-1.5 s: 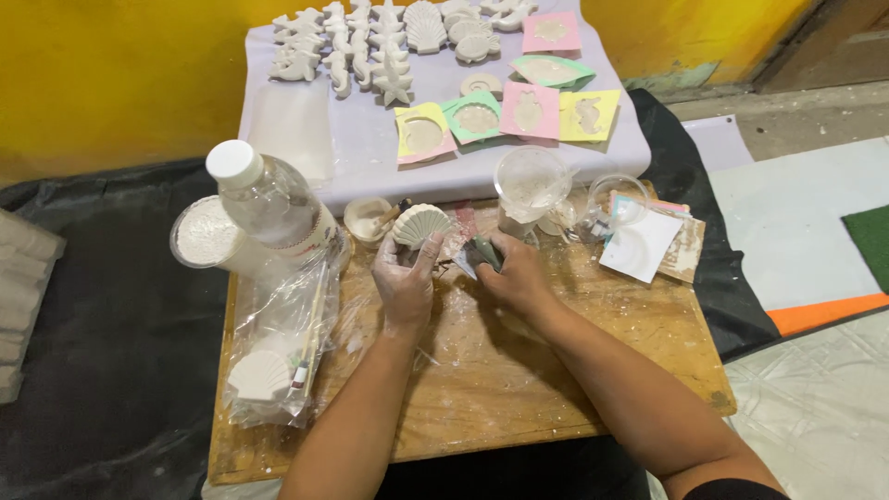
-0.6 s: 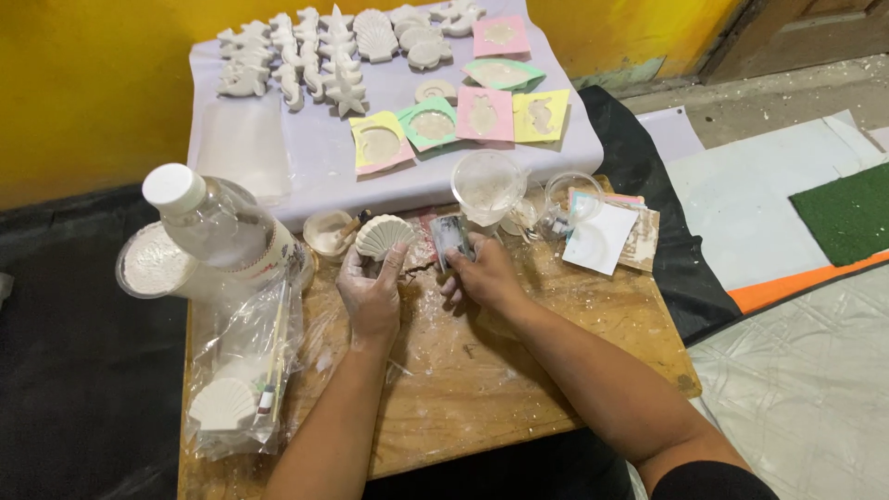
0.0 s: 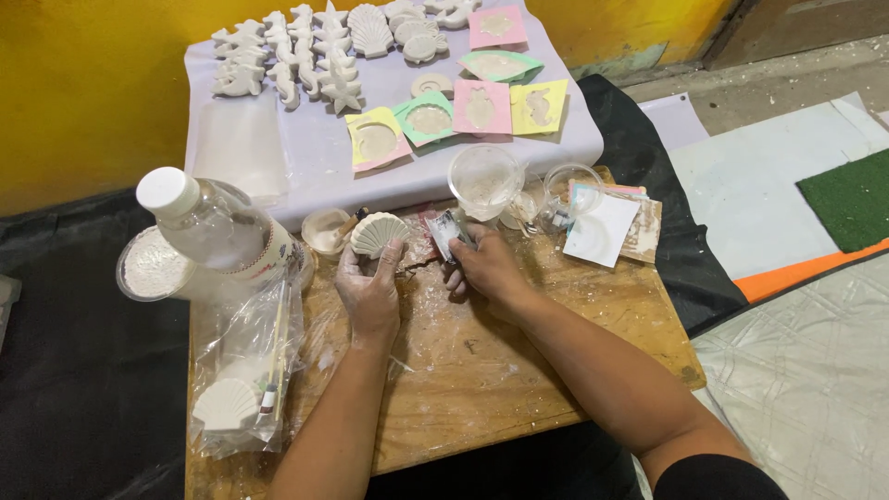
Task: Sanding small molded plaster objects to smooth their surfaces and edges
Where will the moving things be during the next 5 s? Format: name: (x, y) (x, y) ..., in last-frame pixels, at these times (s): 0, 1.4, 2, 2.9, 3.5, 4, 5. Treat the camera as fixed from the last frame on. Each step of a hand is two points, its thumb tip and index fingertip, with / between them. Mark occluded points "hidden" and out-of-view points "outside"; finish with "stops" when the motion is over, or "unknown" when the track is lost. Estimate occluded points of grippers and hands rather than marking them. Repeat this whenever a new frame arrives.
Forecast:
folded gray-green sandpaper: (449, 233) (443, 244) (439, 209) stops
right hand: (453, 240)/(453, 237) (453, 240)/(456, 240) (447, 231)/(452, 237) (452, 228)/(457, 241) (452, 238)/(471, 232) (435, 264)/(431, 244) (434, 264)/(430, 246)

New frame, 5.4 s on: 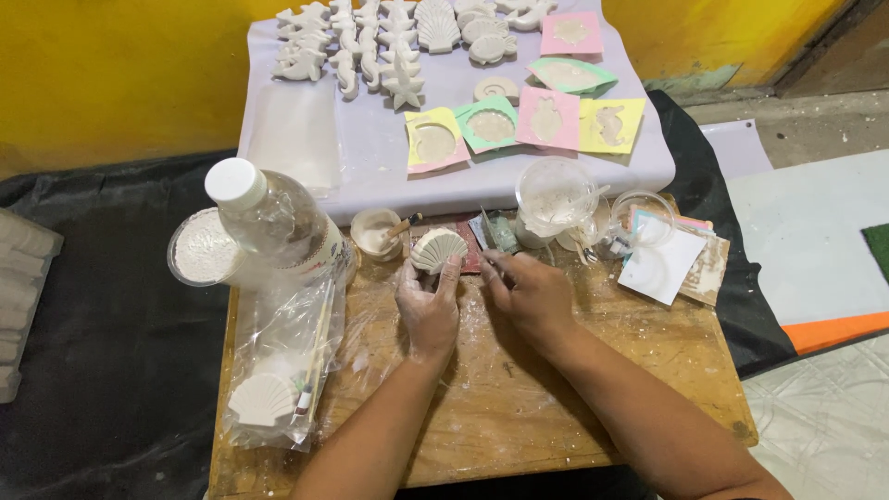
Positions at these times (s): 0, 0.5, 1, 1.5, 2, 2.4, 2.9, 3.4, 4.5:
white plaster scallop shell: (438, 249) (447, 251) (453, 251) (451, 249) (452, 251) (457, 250) (453, 248) (467, 253) (552, 314)
left hand: (468, 260)/(451, 262) (470, 263)/(454, 264) (470, 257)/(453, 260) (468, 259)/(450, 264) (477, 263)/(458, 252) (483, 265)/(463, 250) (452, 267)/(443, 263) (483, 262)/(470, 259) (533, 332)/(532, 307)
right hand: (487, 273)/(484, 259) (492, 264)/(497, 248) (487, 271)/(485, 249) (497, 262)/(495, 258) (494, 263)/(498, 267) (499, 257)/(508, 275) (502, 261)/(503, 252) (496, 263)/(508, 227) (555, 313)/(557, 301)

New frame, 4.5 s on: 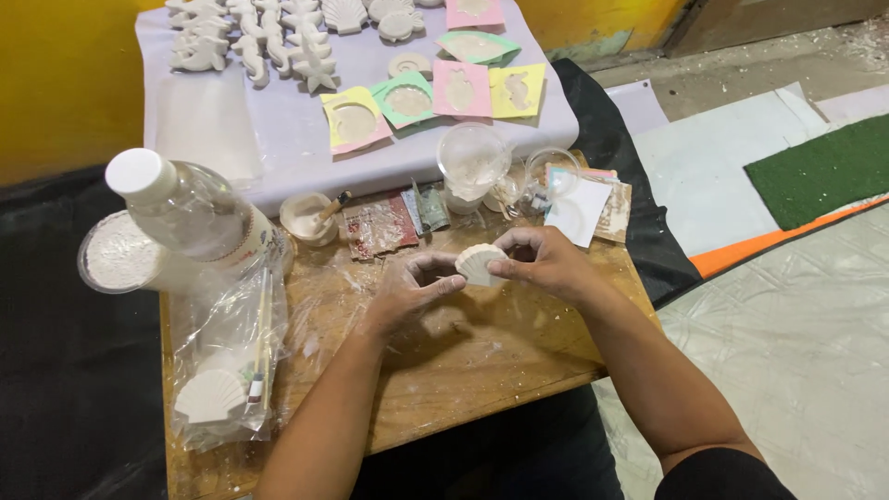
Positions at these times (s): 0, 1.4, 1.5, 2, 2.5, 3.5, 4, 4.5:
white plaster scallop shell: (481, 264) (520, 236) (519, 234) stops
left hand: (466, 283)/(464, 262) (467, 284)/(467, 262) (467, 285)/(469, 264) (468, 286)/(469, 262) (464, 285)/(465, 261) (398, 231)/(409, 228) (421, 245)/(403, 210) (453, 267)/(426, 219)
right hand: (485, 265)/(487, 254) (528, 235)/(537, 224) (528, 231)/(537, 220) (517, 257)/(535, 221) (527, 253)/(542, 223) (439, 262)/(436, 263) (387, 284)/(406, 238) (377, 198)/(410, 225)

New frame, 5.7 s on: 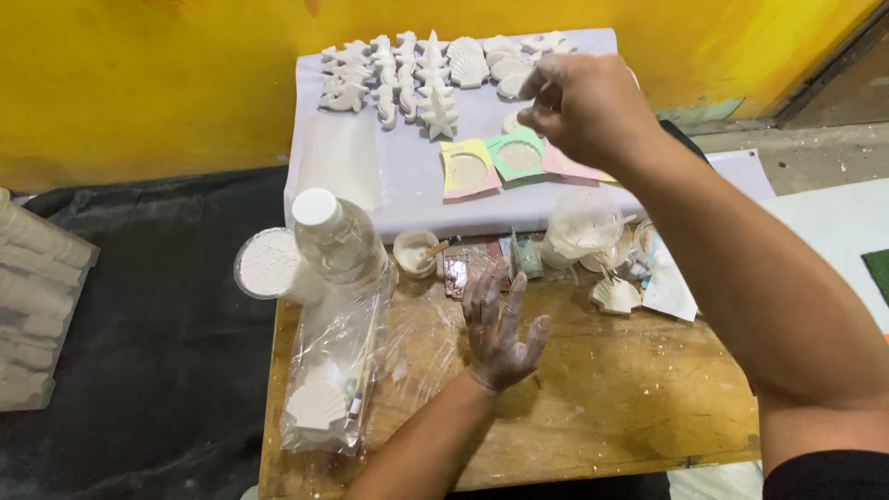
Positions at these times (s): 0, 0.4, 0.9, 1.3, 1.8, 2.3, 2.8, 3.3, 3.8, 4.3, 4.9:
folded gray-green sandpaper: (522, 257) (522, 257) (522, 257) (522, 257) (522, 257) (522, 257) (522, 257) (528, 264) (518, 258) (502, 269) (537, 276)
white plaster fish: (514, 86) (514, 86) (514, 86) (514, 86) (517, 90) (507, 46) (503, 274) (483, 283) (473, 287) (474, 286) (486, 289)
left hand: (546, 317)/(522, 277) (548, 317)/(518, 276) (543, 311)/(518, 270) (543, 306)/(523, 268) (543, 303)/(524, 266) (529, 302)/(508, 265) (499, 287)/(500, 265) (464, 276)/(489, 270) (454, 272)/(487, 257) (523, 291)/(499, 277) (526, 302)/(505, 269)
right hand: (522, 118)/(528, 101) (537, 63)/(538, 52) (537, 85)/(518, 65) (524, 87)/(524, 82) (525, 91)/(521, 75) (508, 70)/(520, 43) (499, 291)/(513, 270) (511, 281)/(530, 264) (534, 284)/(541, 291) (524, 294)/(525, 297) (538, 282)/(546, 282)

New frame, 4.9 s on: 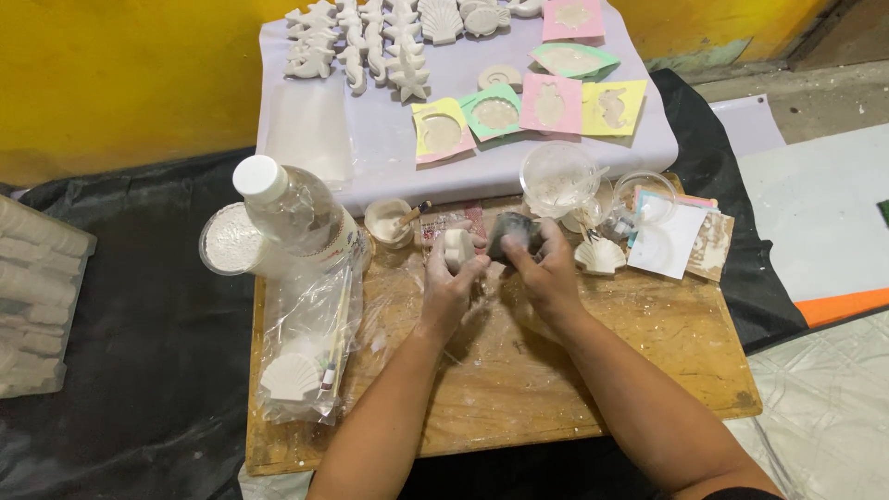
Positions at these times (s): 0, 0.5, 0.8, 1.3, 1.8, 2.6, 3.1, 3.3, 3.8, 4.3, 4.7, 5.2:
folded gray-green sandpaper: (511, 235) (516, 238) (519, 242) (524, 244) (516, 252) (532, 238) (521, 247) (526, 246) (518, 257) (531, 243) stops
white plaster fish: (457, 250) (466, 245) (471, 243) (478, 245) (478, 244) (483, 248) (481, 248) (483, 248) (475, 246) (476, 246) (471, 259) (461, 253)
left hand: (493, 260)/(474, 228) (460, 246)/(457, 215) (465, 249)/(458, 212) (481, 260)/(468, 215) (482, 258)/(470, 215) (484, 260)/(477, 217) (483, 259)/(479, 219) (482, 259)/(480, 217) (472, 259)/(471, 221) (472, 258)/(473, 221) (459, 242)/(483, 231) (494, 260)/(482, 234)
right hand: (508, 239)/(517, 239) (503, 243)/(507, 242) (501, 245)/(505, 252) (502, 243)/(512, 243) (495, 255)/(508, 252) (507, 239)/(518, 243) (499, 252)/(513, 251) (500, 248)/(515, 240) (493, 257)/(505, 249) (506, 243)/(519, 242) (505, 236)/(521, 242) (510, 240)/(523, 249)

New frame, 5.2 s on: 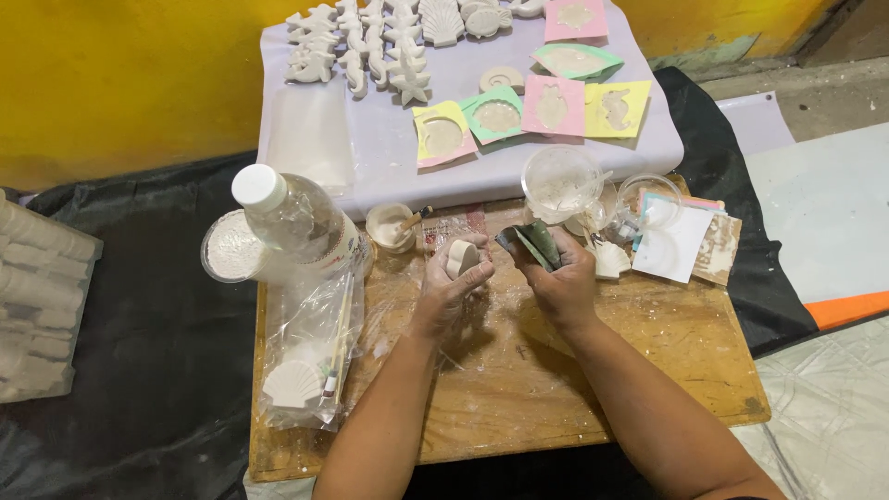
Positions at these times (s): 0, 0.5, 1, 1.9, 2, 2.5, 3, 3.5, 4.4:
folded gray-green sandpaper: (532, 244) (514, 253) (524, 241) (526, 239) (525, 241) (506, 257) (518, 247) (511, 253) (506, 260)
white plaster fish: (463, 258) (477, 262) (478, 261) (468, 267) (469, 268) (473, 285) stops
left hand: (496, 265)/(484, 239) (474, 248)/(502, 256) (474, 254)/(489, 247) (447, 246)/(470, 247) (449, 242)/(477, 250) (466, 243)/(493, 274) (475, 255)/(489, 283) (474, 251)/(487, 273) (476, 247)/(487, 269)
right hand: (512, 245)/(526, 254) (494, 253)/(508, 252) (507, 244)/(519, 252) (511, 241)/(524, 251) (511, 240)/(523, 251) (487, 267)/(502, 257) (492, 259)/(515, 256) (486, 272)/(506, 262) (484, 273)/(505, 271)

